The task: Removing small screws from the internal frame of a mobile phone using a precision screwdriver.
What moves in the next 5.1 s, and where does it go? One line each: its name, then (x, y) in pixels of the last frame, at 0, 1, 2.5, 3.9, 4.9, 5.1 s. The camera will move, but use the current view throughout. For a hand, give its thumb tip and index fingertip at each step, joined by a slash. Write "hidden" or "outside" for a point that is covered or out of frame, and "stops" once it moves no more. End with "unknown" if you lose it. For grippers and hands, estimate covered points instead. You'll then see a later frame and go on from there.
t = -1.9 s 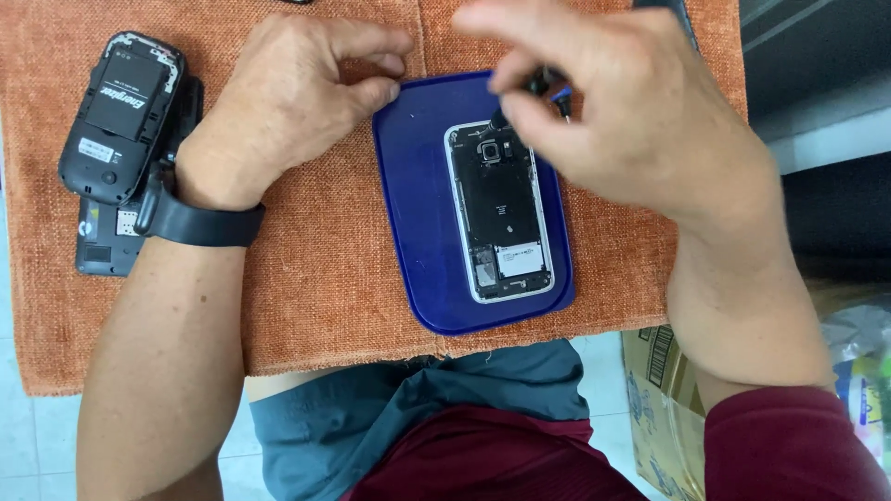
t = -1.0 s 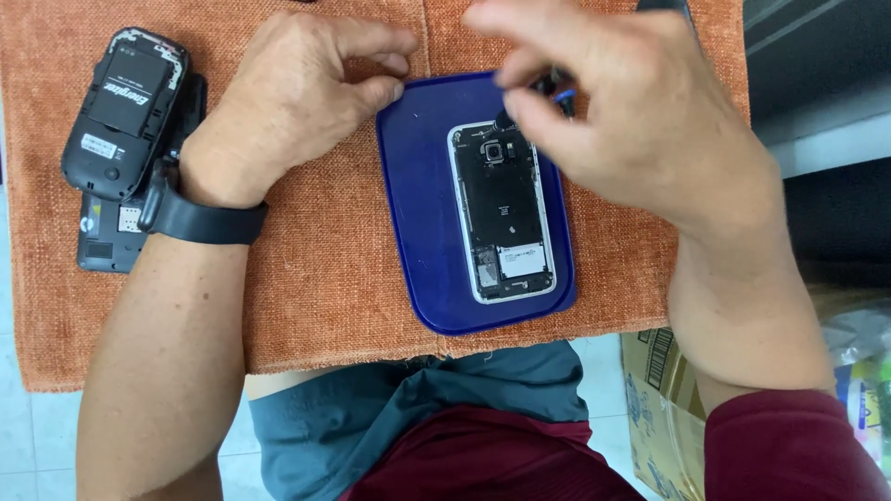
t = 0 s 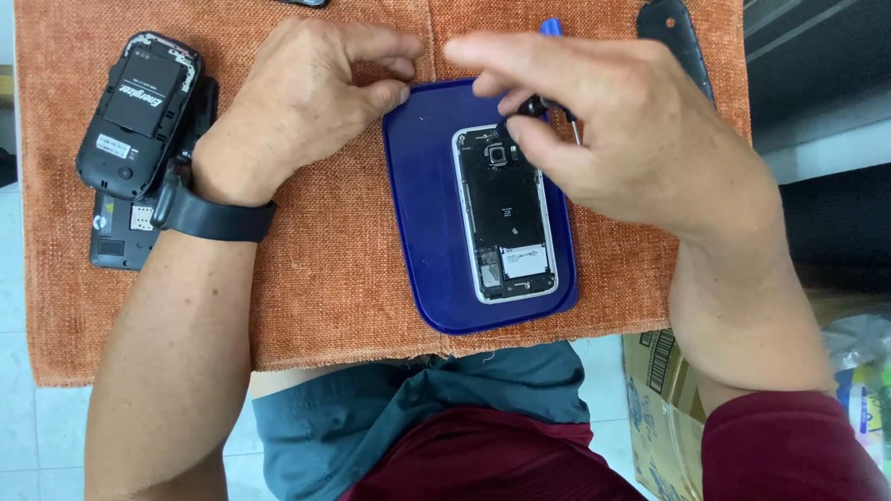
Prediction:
black precision screwdriver: (526, 110) (546, 95) (530, 101) (548, 84) (526, 103) (542, 80)
left hand: (399, 90)/(424, 53) (398, 93)/(425, 67) (399, 94)/(416, 85) (469, 124)/(478, 86) (401, 92)/(427, 68) (405, 93)/(427, 51)
right hand: (515, 99)/(465, 42) (522, 77)/(523, 93) (523, 96)/(463, 21) (509, 80)/outside (505, 123)/(465, 2) (494, 84)/outside

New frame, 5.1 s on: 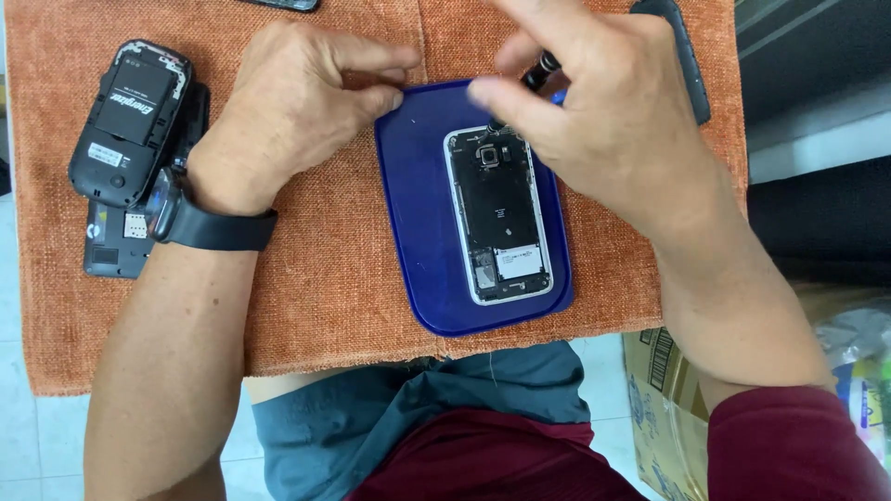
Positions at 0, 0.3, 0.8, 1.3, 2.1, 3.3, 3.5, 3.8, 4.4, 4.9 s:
black precision screwdriver: (530, 81) (526, 85) (512, 111) (527, 90) (521, 106) (512, 91) (507, 67) (503, 71) (515, 101) (528, 95)
right hand: (483, 85)/outside (503, 79)/outside (507, 102)/(444, 34) (490, 79)/(458, 18) (515, 96)/(465, 38) (481, 84)/(446, 28) (480, 67)/(445, 28) (487, 70)/(435, 32) (510, 93)/(442, 41) (505, 92)/(449, 16)

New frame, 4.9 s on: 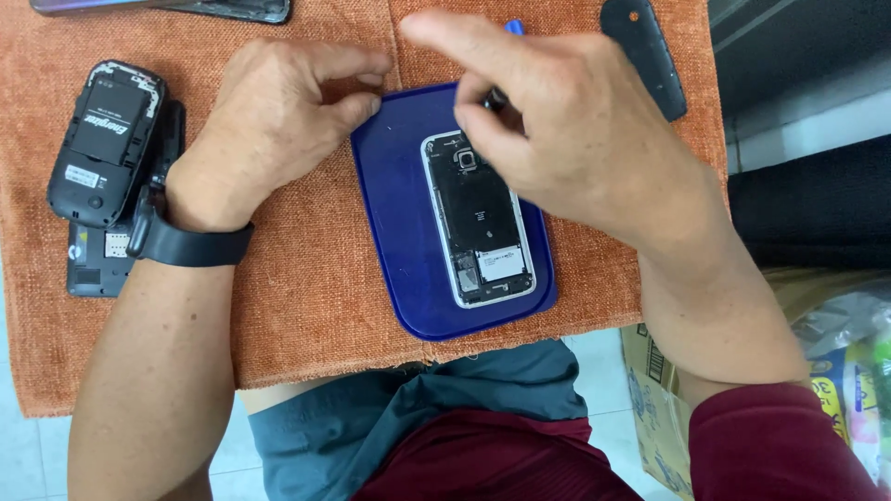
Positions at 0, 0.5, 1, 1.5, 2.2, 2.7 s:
left hand: (366, 103)/(393, 65) (366, 96)/(395, 75) (394, 86)/(403, 65) (436, 163)/(443, 142) (437, 159)/(446, 132) (440, 160)/(449, 132)
right hand: (470, 100)/(405, 29) (469, 96)/(416, 21) (476, 98)/(423, 17) (492, 95)/(424, 5) (503, 102)/(424, 21) (499, 94)/(427, 20)

